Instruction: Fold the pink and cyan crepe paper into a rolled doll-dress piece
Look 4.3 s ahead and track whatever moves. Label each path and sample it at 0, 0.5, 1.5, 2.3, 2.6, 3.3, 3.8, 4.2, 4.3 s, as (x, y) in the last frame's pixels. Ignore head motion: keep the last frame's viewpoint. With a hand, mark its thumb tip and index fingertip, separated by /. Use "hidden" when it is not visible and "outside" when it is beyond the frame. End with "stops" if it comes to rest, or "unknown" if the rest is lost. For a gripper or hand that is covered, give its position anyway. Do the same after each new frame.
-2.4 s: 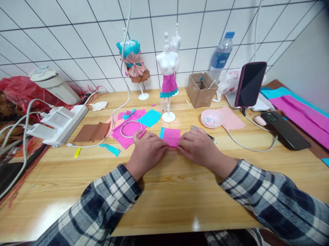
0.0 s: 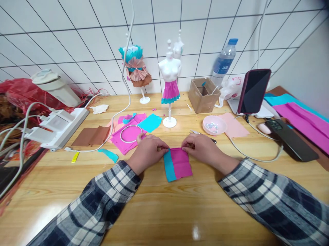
pink and cyan crepe paper piece: (178, 164) (178, 164) (176, 164) (178, 164) (177, 164) (175, 163) (180, 172) (183, 176) (181, 173)
left hand: (166, 149)/(168, 150) (163, 150)/(169, 153) (165, 160)/(168, 155) (164, 160)/(169, 154) (165, 161)/(169, 154) (153, 153)/(159, 145) (170, 155)/(167, 156) (175, 160)/(174, 149) (175, 161)/(175, 151)
right hand: (185, 147)/(184, 149) (185, 148)/(184, 150) (179, 161)/(171, 149) (188, 157)/(180, 146) (182, 158)/(175, 147) (178, 160)/(171, 150) (184, 152)/(183, 147) (186, 157)/(188, 158) (186, 156)/(188, 157)

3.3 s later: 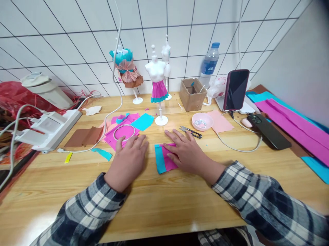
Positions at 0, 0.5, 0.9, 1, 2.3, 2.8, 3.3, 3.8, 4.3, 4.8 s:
pink and cyan crepe paper piece: (166, 158) (172, 165) (174, 168) (172, 165) (169, 164) (169, 163) (166, 163) (166, 161) (166, 158) (166, 158)
left hand: (145, 149)/(151, 142) (162, 151)/(159, 152) (165, 155)/(165, 145) (166, 155)/(166, 147) (163, 154)/(164, 156) (159, 154)/(158, 154) (157, 150)/(156, 153) (161, 149)/(160, 149) (149, 138)/(149, 139) (123, 138)/(123, 140)
right hand: (168, 154)/(163, 146) (175, 147)/(174, 143) (176, 151)/(178, 152) (176, 150)/(178, 151) (173, 155)/(172, 155) (175, 152)/(175, 152) (177, 147)/(173, 142) (174, 146)/(173, 146) (178, 140)/(174, 137) (184, 137)/(179, 134)

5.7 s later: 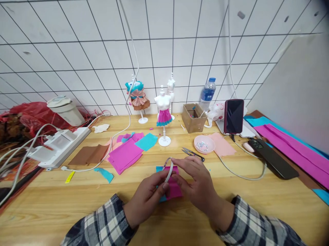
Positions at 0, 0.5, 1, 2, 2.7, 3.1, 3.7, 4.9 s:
thin white tape roll: (168, 170) (165, 170) (164, 171) (125, 151) stops
small piece of double-sided tape: hidden hidden hidden hidden (175, 174) (170, 167) (172, 176) (170, 177)
left hand: (168, 185)/(176, 175) (170, 185)/(176, 179) (167, 182)/(172, 179) (129, 155)/(131, 153) (176, 178)/(174, 184) (169, 172)/(174, 176) (170, 181)/(173, 183) (170, 179)/(170, 186)
right hand: (174, 176)/(171, 161) (174, 175)/(173, 171) (174, 176)/(176, 165) (180, 169)/(180, 172) (176, 174)/(177, 179) (181, 169)/(178, 162) (176, 178)/(174, 178) (174, 180)/(170, 180)

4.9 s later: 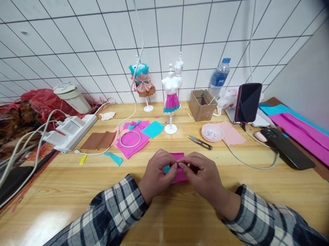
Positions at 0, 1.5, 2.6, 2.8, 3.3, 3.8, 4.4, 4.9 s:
left hand: (177, 163)/(177, 170) (176, 165)/(177, 173) (177, 163)/(176, 171) (174, 164)/(173, 172) (175, 164)/(176, 172) (178, 167)/(180, 172) (173, 166)/(179, 169) (171, 167)/(178, 167)
right hand: (181, 164)/(177, 165) (180, 165)/(178, 167) (181, 164)/(177, 165) (180, 166)/(175, 166) (180, 165)/(177, 165) (181, 164)/(184, 166) (204, 104)/(206, 105) (209, 96)/(207, 92)

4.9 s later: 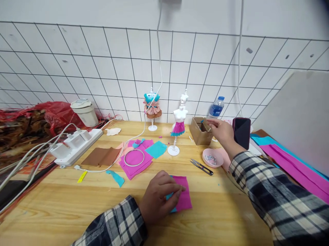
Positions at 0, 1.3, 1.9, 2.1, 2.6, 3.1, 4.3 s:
small piece of double-sided tape: (184, 189) (186, 188) (188, 187) (187, 184) (186, 188) (181, 181) (188, 177)
left hand: (180, 191)/(187, 192) (179, 190)/(185, 191) (183, 190)/(189, 189) (183, 188)/(186, 186) (186, 189)/(186, 191) (180, 182)/(180, 185) (184, 176)/(184, 176)
right hand: (210, 124)/(208, 121) (189, 184)/(187, 183) (191, 185)/(190, 190) (190, 184)/(190, 188) (188, 189)/(189, 191) (189, 188)/(181, 182) (192, 177)/(186, 174)

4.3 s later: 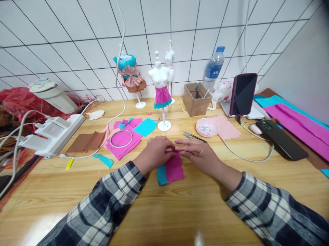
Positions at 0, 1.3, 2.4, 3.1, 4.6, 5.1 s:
pink and cyan crepe paper piece: (170, 168) (165, 177) (166, 176) (170, 174) (171, 171) (171, 171)
small piece of double-sided tape: (176, 151) (171, 157) (171, 156) hidden hidden hidden
left hand: (174, 151)/(174, 150) (171, 158)/(174, 159) (171, 158)/(172, 157) (175, 156)/(174, 151) (168, 155)/(169, 157) (168, 156)/(170, 158)
right hand: (181, 151)/(174, 148) (181, 162)/(170, 160) (182, 160)/(170, 158) (179, 155)/(177, 154) (183, 154)/(179, 155) (183, 154)/(178, 155)

